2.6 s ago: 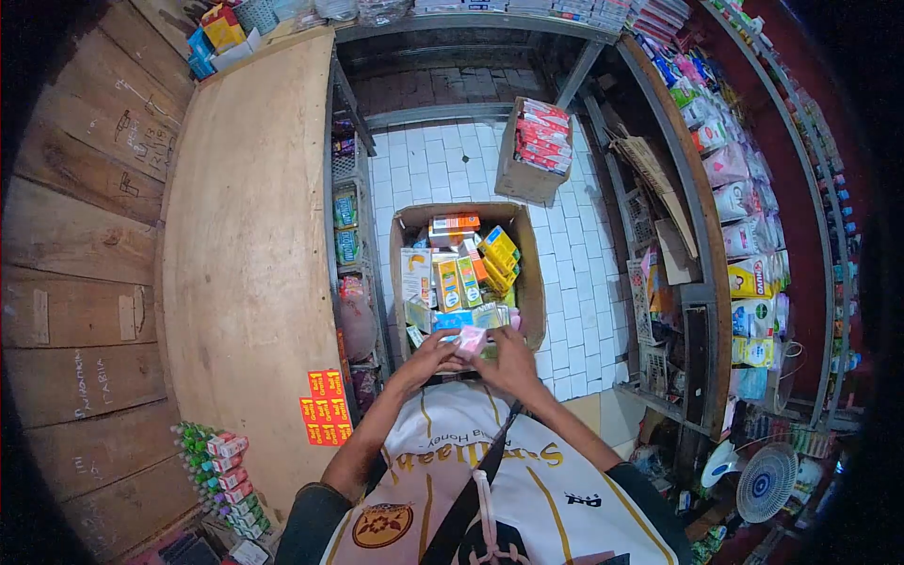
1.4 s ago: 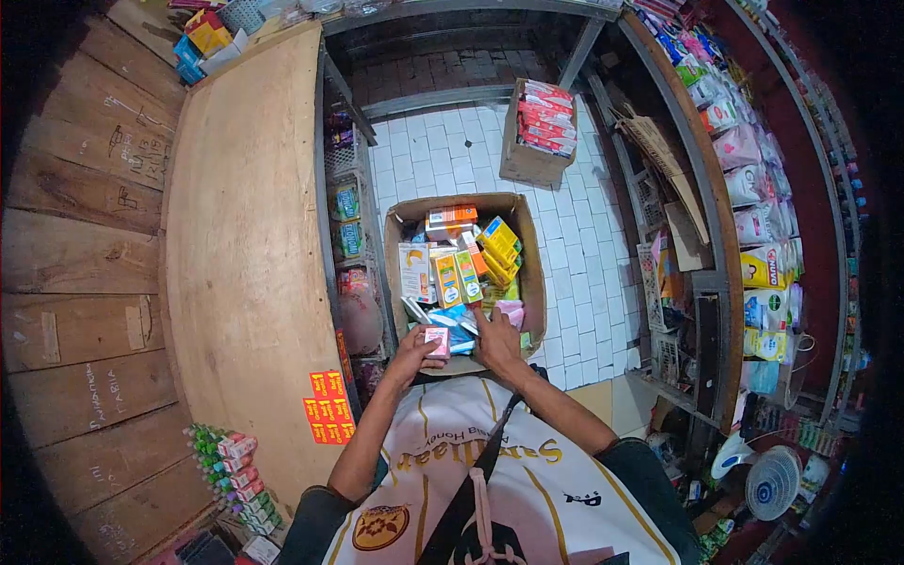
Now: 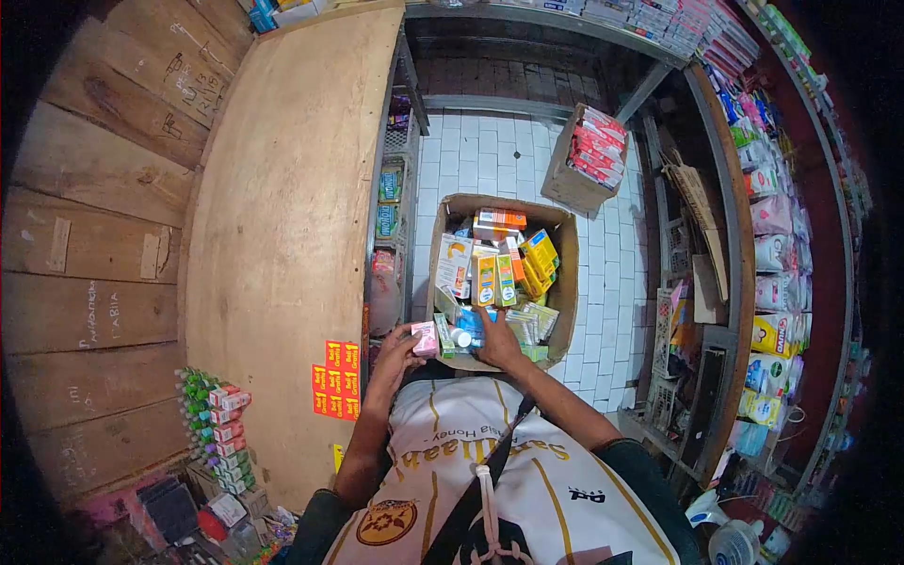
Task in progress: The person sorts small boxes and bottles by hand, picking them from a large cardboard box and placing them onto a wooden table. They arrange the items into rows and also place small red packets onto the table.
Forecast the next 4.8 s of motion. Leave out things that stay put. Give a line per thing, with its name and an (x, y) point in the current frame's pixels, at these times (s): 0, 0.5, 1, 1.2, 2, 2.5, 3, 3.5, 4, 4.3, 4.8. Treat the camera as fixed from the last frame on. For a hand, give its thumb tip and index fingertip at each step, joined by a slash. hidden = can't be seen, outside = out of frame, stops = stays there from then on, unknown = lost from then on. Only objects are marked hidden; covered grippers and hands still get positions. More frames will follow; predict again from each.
small pink box: (424, 339) (430, 339) (433, 358) (432, 361) (326, 407) (266, 428) (245, 420) stops
bunch of blue packets: (473, 325) (485, 323) (515, 324) (514, 325) (509, 317) stops
left hand: (417, 333)/(421, 326) (424, 337)/(426, 330) (428, 358)/(427, 345) (428, 365)/(424, 347) (330, 419)/(318, 409) (279, 440)/(264, 436) (262, 429)/(244, 427) (261, 426)/(245, 424) (261, 425)/(247, 424) (265, 424)/(249, 422) (313, 422)/(302, 409)
right hand: (477, 351)/(477, 307) (497, 339)/(493, 308) (529, 327)/(523, 292) (530, 323)/(526, 290) (333, 419)/(325, 406) (272, 432)/(265, 425) (258, 427)/(245, 413) (259, 427)/(240, 407) (254, 432)/(239, 410) (262, 433)/(249, 414) (314, 404)/(313, 394)

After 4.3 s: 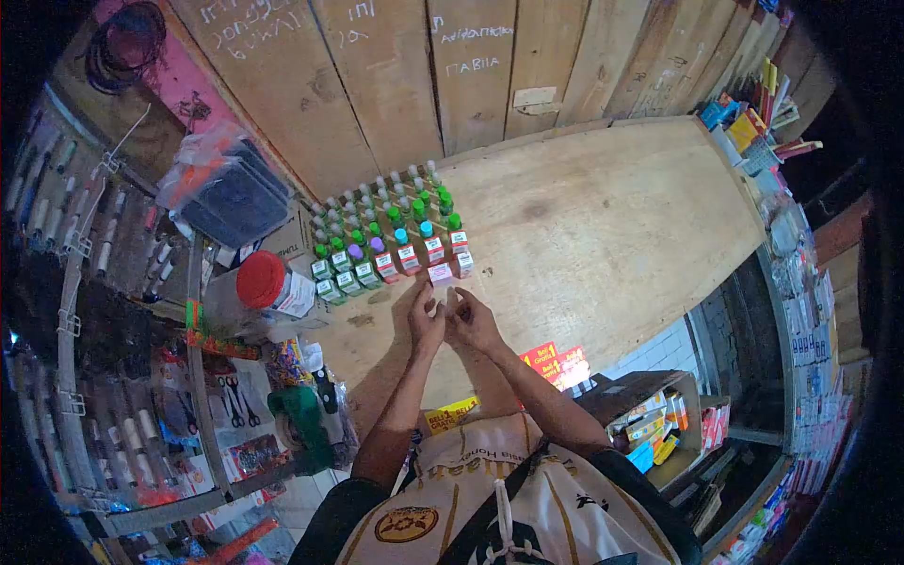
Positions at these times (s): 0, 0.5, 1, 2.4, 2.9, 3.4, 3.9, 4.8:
orange and white box: (660, 439) (660, 439) (660, 439) (652, 445) (629, 422) (634, 414) (643, 423) (570, 405)
orange and white box: (679, 411) (679, 411) (679, 411) (679, 411) (679, 411) (681, 409) (684, 446) (604, 422)
left hand: (441, 305)/(430, 283) (515, 375)/(514, 355) (594, 430)/(598, 419) (660, 449)/(677, 427) (641, 431)/(641, 427) (648, 424)/(646, 420) (660, 439)/(658, 432) (586, 427)/(587, 408)
right hand: (450, 315)/(456, 288) (549, 374)/(549, 365) (612, 438)/(613, 430) (674, 462)/(671, 455) (684, 425)/(678, 431) (683, 415)/(681, 418) (691, 453)/(696, 447) (616, 421)/(618, 406)

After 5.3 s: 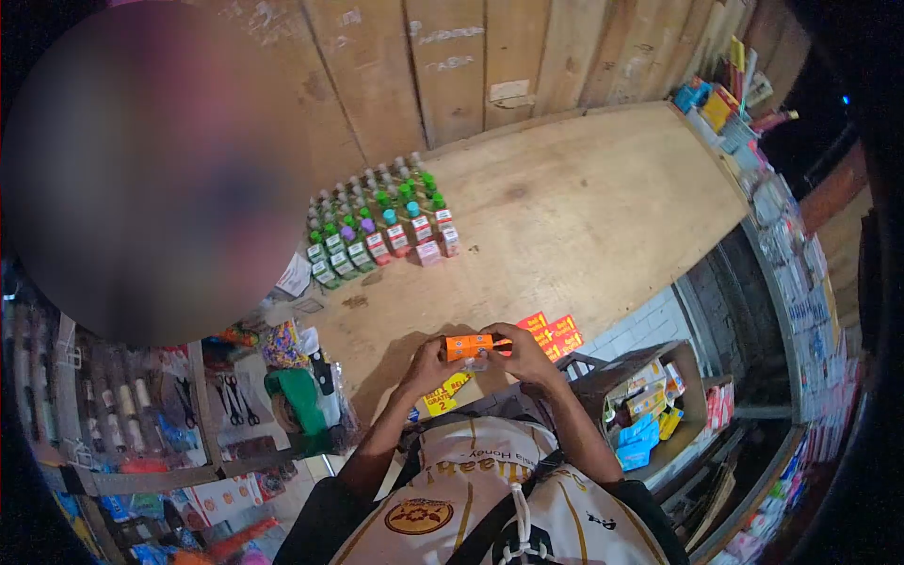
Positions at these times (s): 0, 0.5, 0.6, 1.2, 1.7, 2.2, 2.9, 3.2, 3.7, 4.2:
orange and white box: (458, 347) (400, 308) (392, 295) (386, 265) (384, 263) stops
orange and white box: (480, 345) (422, 294) (417, 279) (402, 252) stops
left hand: (466, 360)/(460, 349) (401, 318)/(390, 299) (393, 303)/(380, 286) (385, 269)/(375, 254) (380, 270)/(373, 254) (379, 269)/(372, 253) (379, 270)/(372, 253) (378, 268)/(369, 249) (372, 260)/(364, 242) (355, 272)/(345, 255)
right hand: (486, 354)/(481, 336) (432, 299)/(422, 283) (425, 287)/(415, 271) (412, 250)/(399, 237) (412, 248)/(399, 236) (410, 248)/(397, 235) (410, 252)/(398, 235) (413, 253)/(399, 235) (414, 254)/(404, 234) (421, 255)/(415, 234)

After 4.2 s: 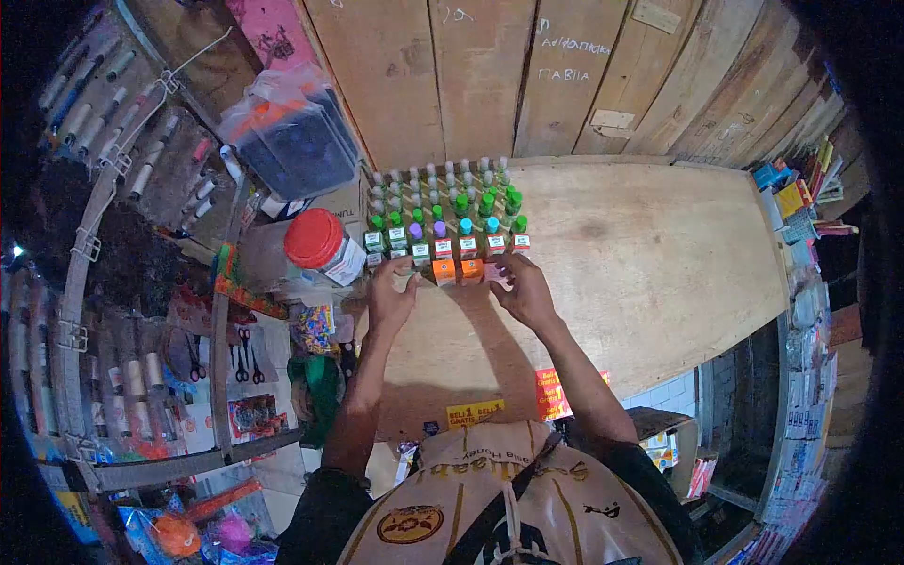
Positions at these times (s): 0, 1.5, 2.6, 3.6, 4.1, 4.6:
yellow and green box: hidden (659, 482) (672, 484) (646, 463) (638, 468) hidden
light green box: hidden (591, 502) (591, 502) (591, 498) (613, 505) (635, 492)
left hand: (415, 279)/(410, 259) (620, 475)/(628, 468) (640, 482)/(651, 464) (644, 461)/(644, 451) (635, 467)/(644, 451) (636, 497)/(645, 487)
right hand: (493, 284)/(493, 259) (633, 495)/(635, 491) (671, 484)/(678, 486) (594, 514)/(599, 511) (618, 515)/(619, 513) (649, 500)/(639, 499)

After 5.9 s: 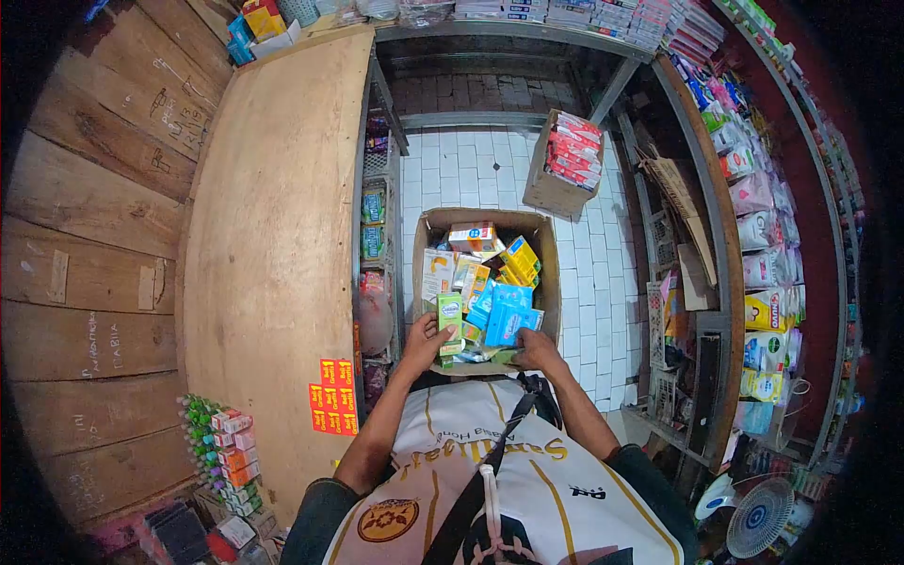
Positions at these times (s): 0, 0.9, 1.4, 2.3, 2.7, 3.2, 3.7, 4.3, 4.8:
light green box: (451, 322) (411, 365) (308, 469) (249, 527) (238, 521) stops
light green box: (506, 357) (443, 383) (321, 466) (238, 515) (230, 512) stops
left hand: (453, 328)/(446, 316) (439, 384)/(417, 352) (317, 465)/(311, 451) (259, 525)/(244, 520) (247, 521)/(234, 518) stops
right hand: (516, 356)/(519, 344) (427, 348)/(442, 355) (321, 459)/(314, 446) (245, 507)/(235, 506) (238, 502)/(228, 501) (242, 498)/(231, 496) stops

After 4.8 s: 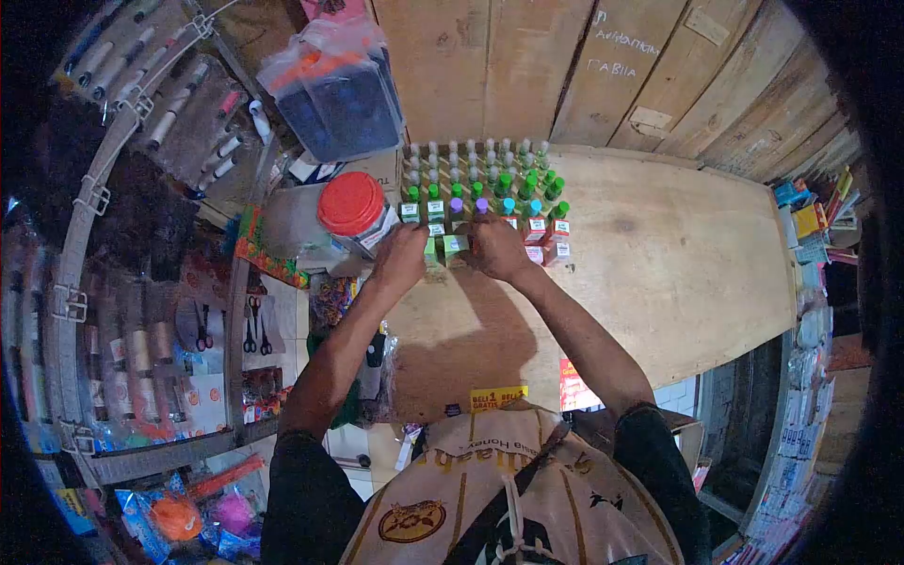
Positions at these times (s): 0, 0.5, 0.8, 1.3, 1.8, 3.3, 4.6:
left hand: (415, 250)/(422, 238) (412, 253)/(424, 236) (412, 255)/(425, 237) (416, 253)/(423, 235) (418, 254)/(422, 238) (605, 477)/(614, 468) (614, 468)/(621, 457)
right hand: (466, 256)/(463, 237) (463, 257)/(455, 231) (462, 260)/(455, 232) (461, 257)/(457, 230) (461, 255)/(458, 229) (620, 476)/(624, 473) (624, 484)/(626, 487)

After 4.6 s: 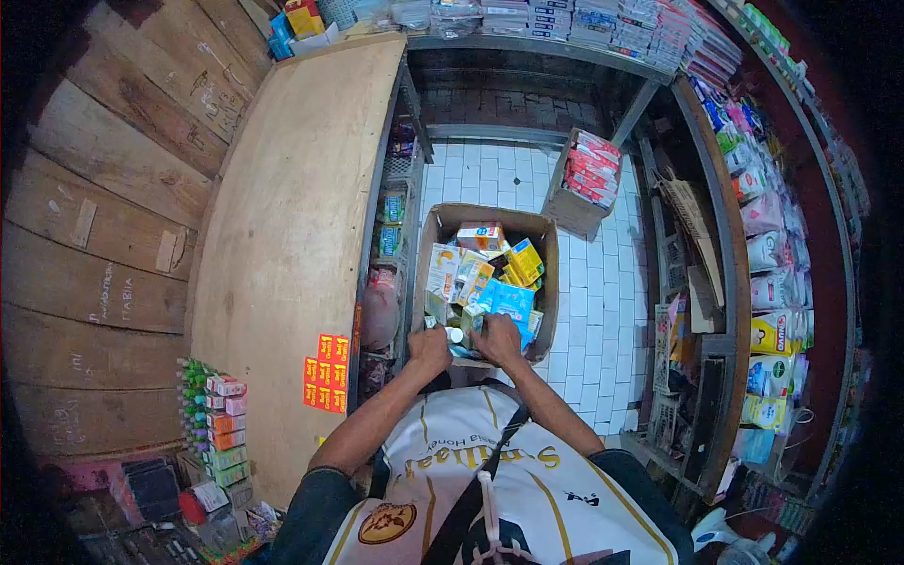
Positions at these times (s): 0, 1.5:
slim green and white box: (431, 323) (407, 385)
left hand: (444, 348)/(436, 335) (401, 368)/(407, 355)

